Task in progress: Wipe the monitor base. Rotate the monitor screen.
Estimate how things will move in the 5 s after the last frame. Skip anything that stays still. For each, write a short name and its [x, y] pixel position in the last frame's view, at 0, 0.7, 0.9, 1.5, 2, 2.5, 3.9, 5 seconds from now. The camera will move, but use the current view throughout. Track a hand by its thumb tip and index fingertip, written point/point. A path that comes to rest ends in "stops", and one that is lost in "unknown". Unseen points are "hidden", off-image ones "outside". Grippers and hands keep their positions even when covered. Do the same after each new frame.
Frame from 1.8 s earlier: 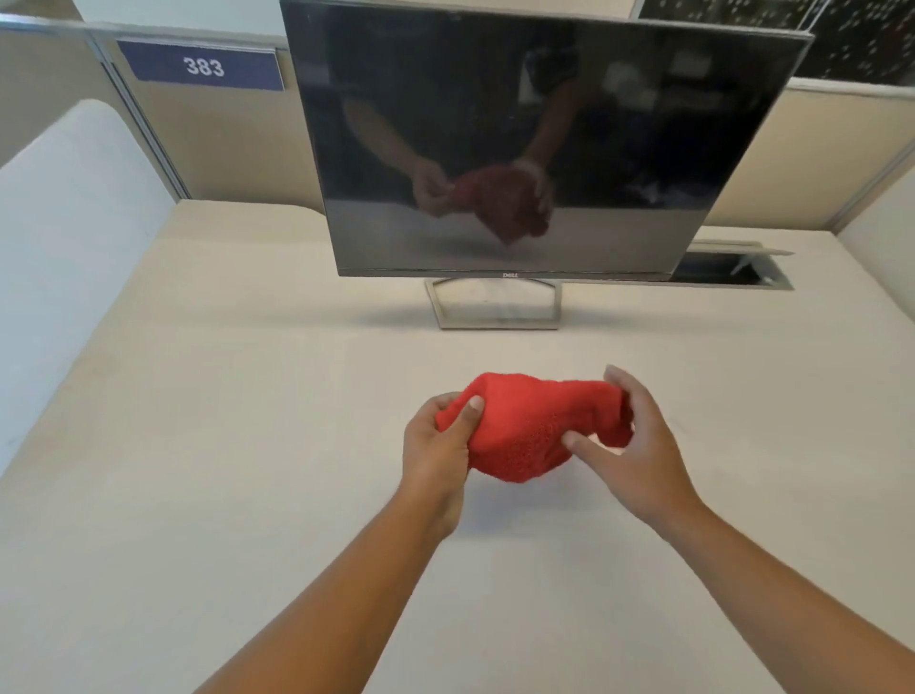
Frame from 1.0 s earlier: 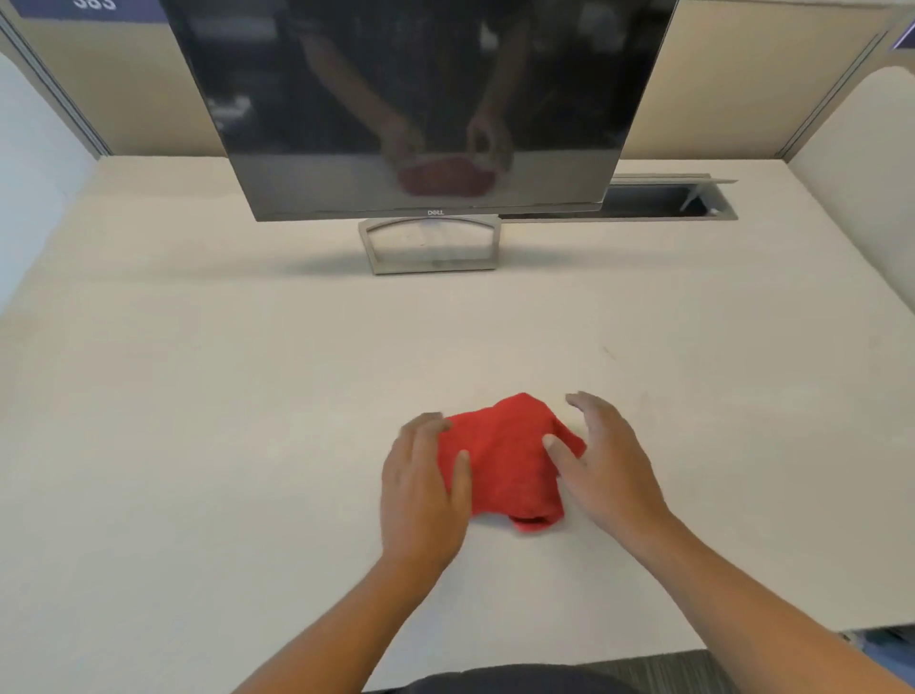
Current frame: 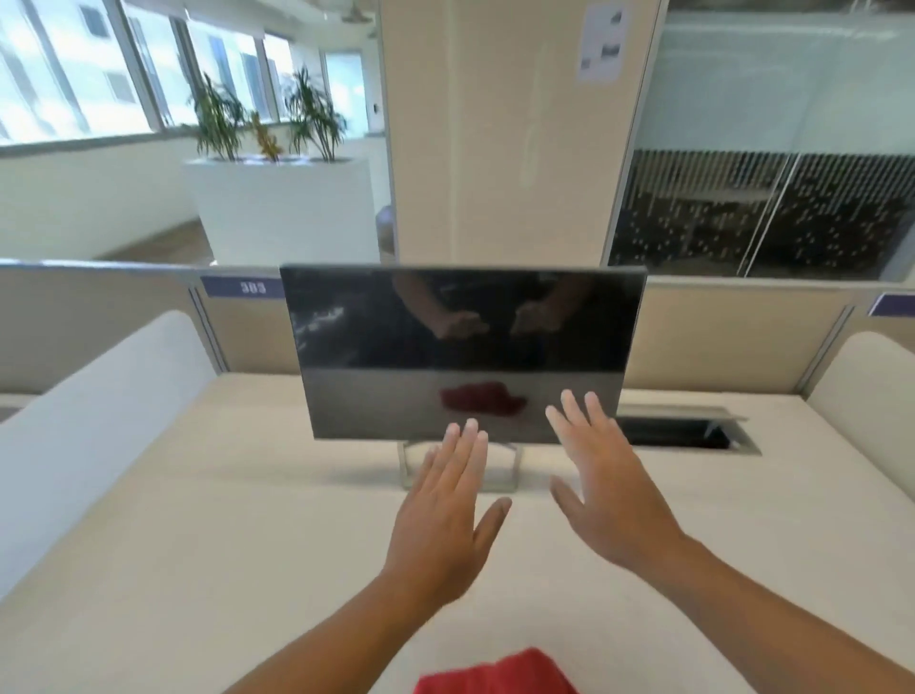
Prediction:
Dell monitor: [463, 355] [463, 355] [455, 323] [478, 340] [503, 395] [417, 405] [438, 369] [454, 351]
left hand: [506, 494]/[480, 427] [458, 266]/[432, 216] [460, 264]/[432, 213] [495, 229]/[422, 240] [512, 281]/[508, 280] [434, 301]/[441, 287] [322, 273]/[326, 288] [332, 252]/[340, 253]
right hand: [546, 471]/[549, 403] [585, 257]/[589, 226] [590, 240]/[602, 245] [594, 254]/[620, 279] [540, 310]/[565, 328] [537, 306]/[541, 295] [574, 269]/[561, 259] [583, 266]/[581, 247]

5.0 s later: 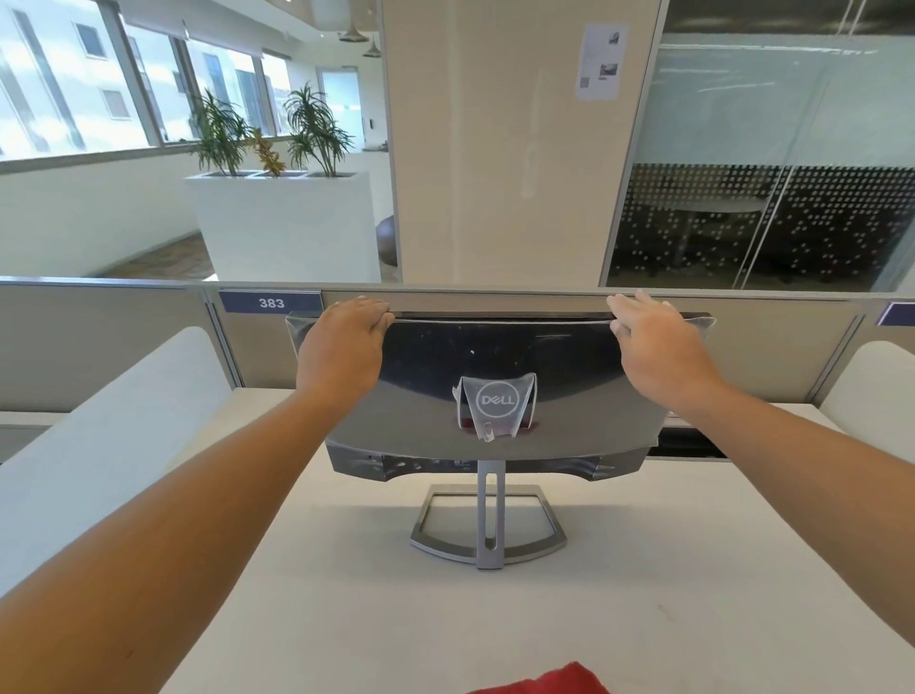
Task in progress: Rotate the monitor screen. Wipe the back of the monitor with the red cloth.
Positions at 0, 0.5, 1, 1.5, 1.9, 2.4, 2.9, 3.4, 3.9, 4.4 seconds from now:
red cloth: [555, 683] [555, 683] [555, 683] [555, 683] outside outside outside outside [200, 584] [287, 440]
Dell monitor: [495, 401] [518, 395] stops
left hand: [383, 309]/[387, 309] [395, 326]/[389, 308] [475, 541]/[447, 475] outside/[501, 687] outside outside outside [460, 672]/[448, 639] [329, 559]/[370, 548] [296, 377]/[303, 339]
right hand: [622, 320]/[615, 300] [608, 337]/[613, 299] [544, 522]/[545, 468] outside/[563, 663] outside/[584, 687] outside [587, 682]/[562, 650] [501, 652]/[515, 569] [333, 622]/[319, 542] [384, 489]/[358, 447]

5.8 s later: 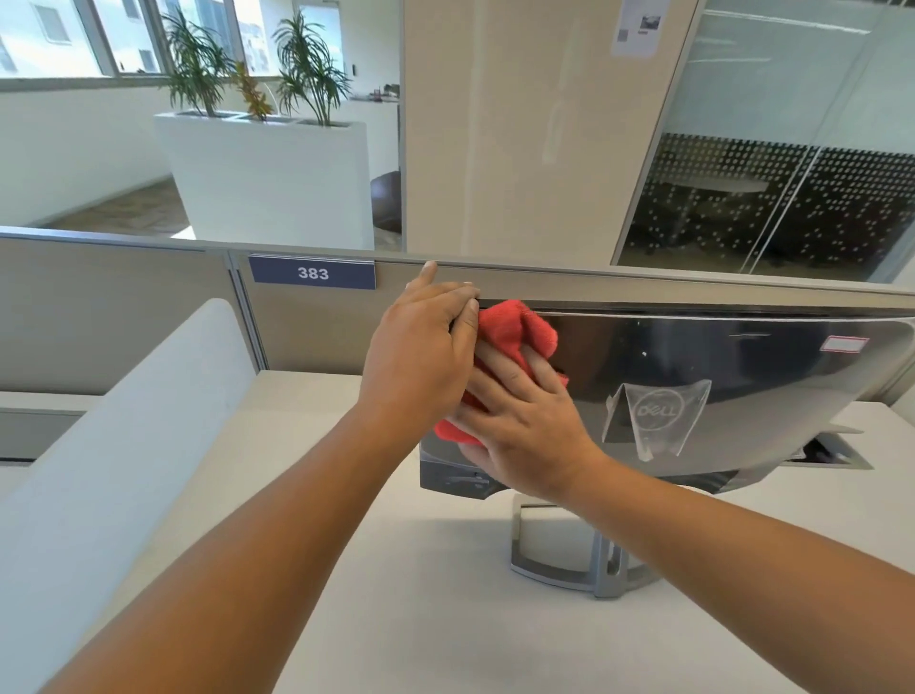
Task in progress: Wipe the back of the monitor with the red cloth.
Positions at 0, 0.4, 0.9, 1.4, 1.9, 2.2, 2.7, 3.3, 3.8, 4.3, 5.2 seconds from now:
red cloth: [508, 358] [538, 363] [604, 365] [495, 437] [513, 344] [507, 396] [578, 324] [490, 440] [489, 437] [503, 461] [501, 452]
left hand: [467, 298]/[478, 291] [460, 297]/[471, 293] [473, 301]/[482, 292] [468, 292]/[478, 278] [469, 298]/[481, 304] [466, 293]/[474, 296] [487, 279]/[490, 311] [464, 285]/[472, 321] [449, 283]/[454, 328] [449, 298]/[459, 342] [453, 301]/[452, 343]
right hand: [454, 414]/[434, 382] [515, 395]/[498, 377] [547, 391]/[572, 346] [479, 480]/[468, 470] [475, 392]/[449, 364] [502, 451]/[460, 421] [548, 371]/[524, 334] [469, 493]/[469, 482] [470, 486]/[475, 489] [497, 507]/[501, 496] [496, 484]/[465, 471]

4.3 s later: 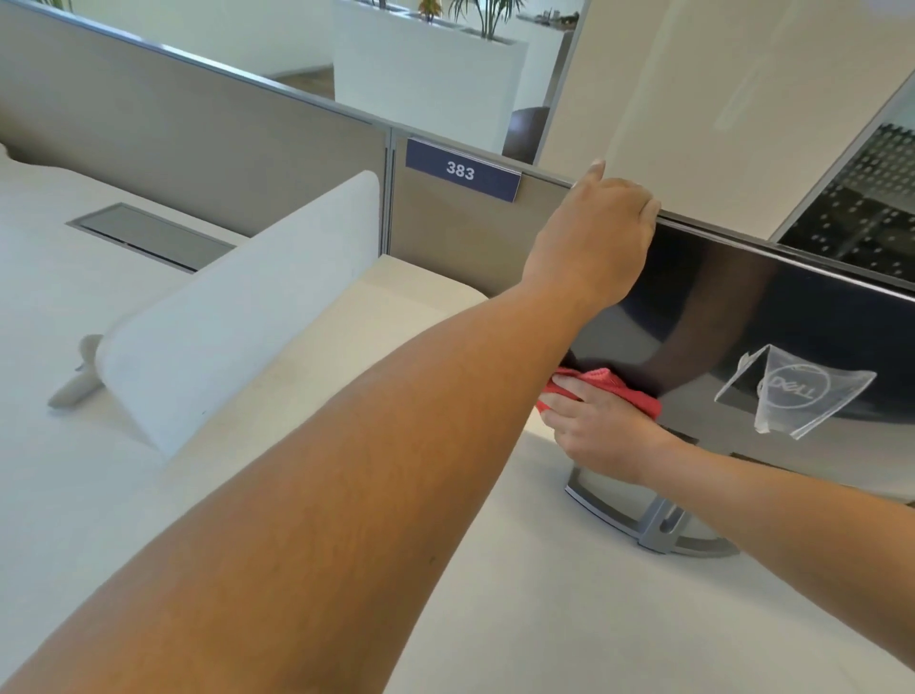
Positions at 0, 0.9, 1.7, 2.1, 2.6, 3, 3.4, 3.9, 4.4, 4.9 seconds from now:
red cloth: [600, 389] [609, 373] [684, 245] [694, 264] [803, 309] [884, 359] [729, 344] outside [881, 418] outside
left hand: [633, 190]/[628, 237] [637, 194]/[621, 236] [682, 170]/[669, 195] [709, 182]/[640, 191] [877, 261]/[810, 217] [886, 249]/[819, 229] [841, 230]/[794, 219] [889, 243]/[786, 229] outside outside
right hand: [581, 427]/[586, 420] [594, 401]/[568, 379] [616, 290]/[614, 229] [658, 308]/[632, 259] [708, 358]/[711, 288] [812, 408]/[840, 337] [662, 379]/[644, 320] [845, 422]/[908, 353] [826, 458]/[845, 402] [864, 378]/[911, 326]

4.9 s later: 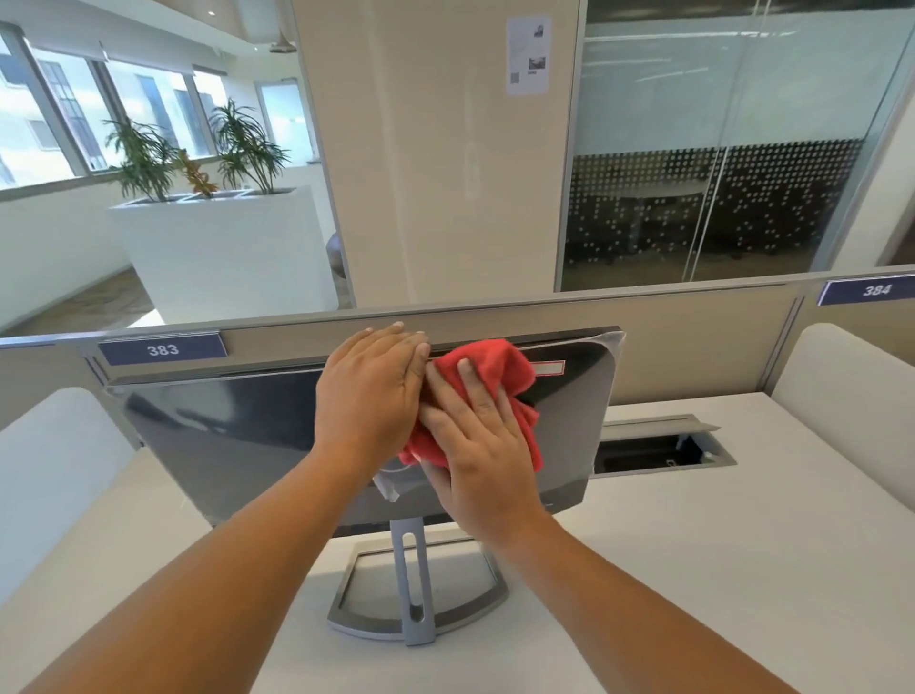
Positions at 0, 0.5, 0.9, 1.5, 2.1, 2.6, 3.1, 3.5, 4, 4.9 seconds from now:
red cloth: [479, 398] [579, 369] [560, 453] [569, 442] [522, 403] [592, 419] [593, 490] [488, 556] [486, 533] [567, 526]
left hand: [417, 343]/[420, 342] [435, 343]/[432, 338] [436, 337]/[436, 330] [434, 336]/[436, 332] [426, 339]/[427, 342] [435, 330]/[437, 343] [438, 327]/[438, 344] [430, 332]/[427, 363] [437, 332]/[437, 365] [438, 338]/[440, 366]
right hand: [416, 435]/[418, 385] [570, 365]/[587, 329] [562, 443]/[573, 419] [543, 467]/[555, 427] [476, 425]/[465, 403] [588, 410]/[614, 381] [600, 479]/[612, 458] [495, 522]/[510, 511] [518, 507]/[519, 510] [585, 489]/[587, 495]

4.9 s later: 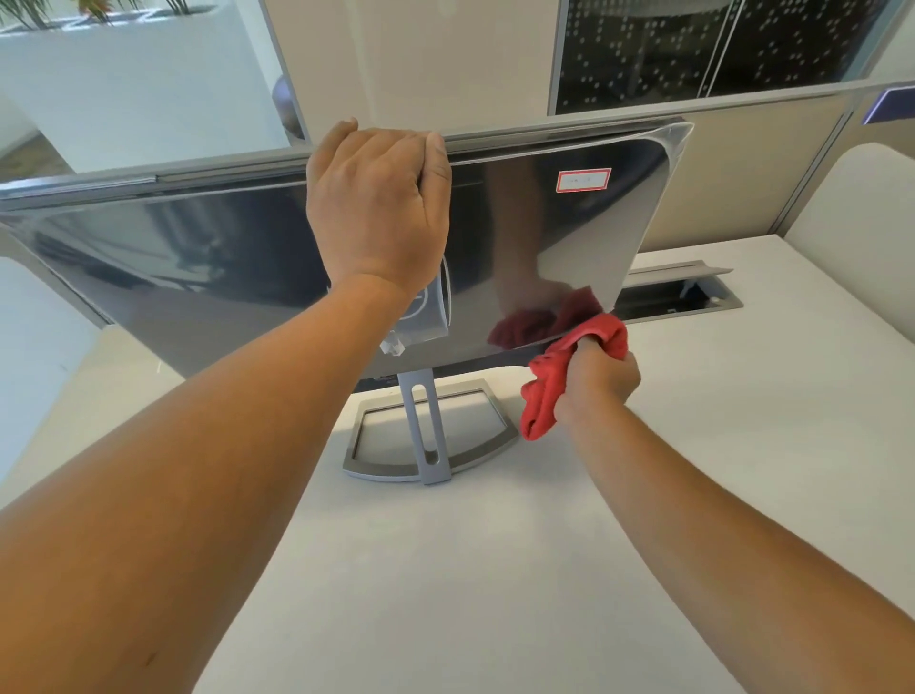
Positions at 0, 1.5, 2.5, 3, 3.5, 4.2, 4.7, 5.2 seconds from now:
red cloth: [565, 369] [318, 419] [291, 420] [297, 427] [302, 433] [331, 459] [326, 509] [318, 541]
left hand: [417, 129]/[421, 179] [163, 182]/[206, 178] [155, 170]/[195, 147] [150, 166]/[201, 172] [145, 175]/[200, 180] [172, 271]/[163, 202] [335, 526]/[355, 513] [276, 540]/[326, 584]
right hand: [586, 331]/[587, 337] [351, 393]/[343, 387] [320, 405]/[313, 389] unknown

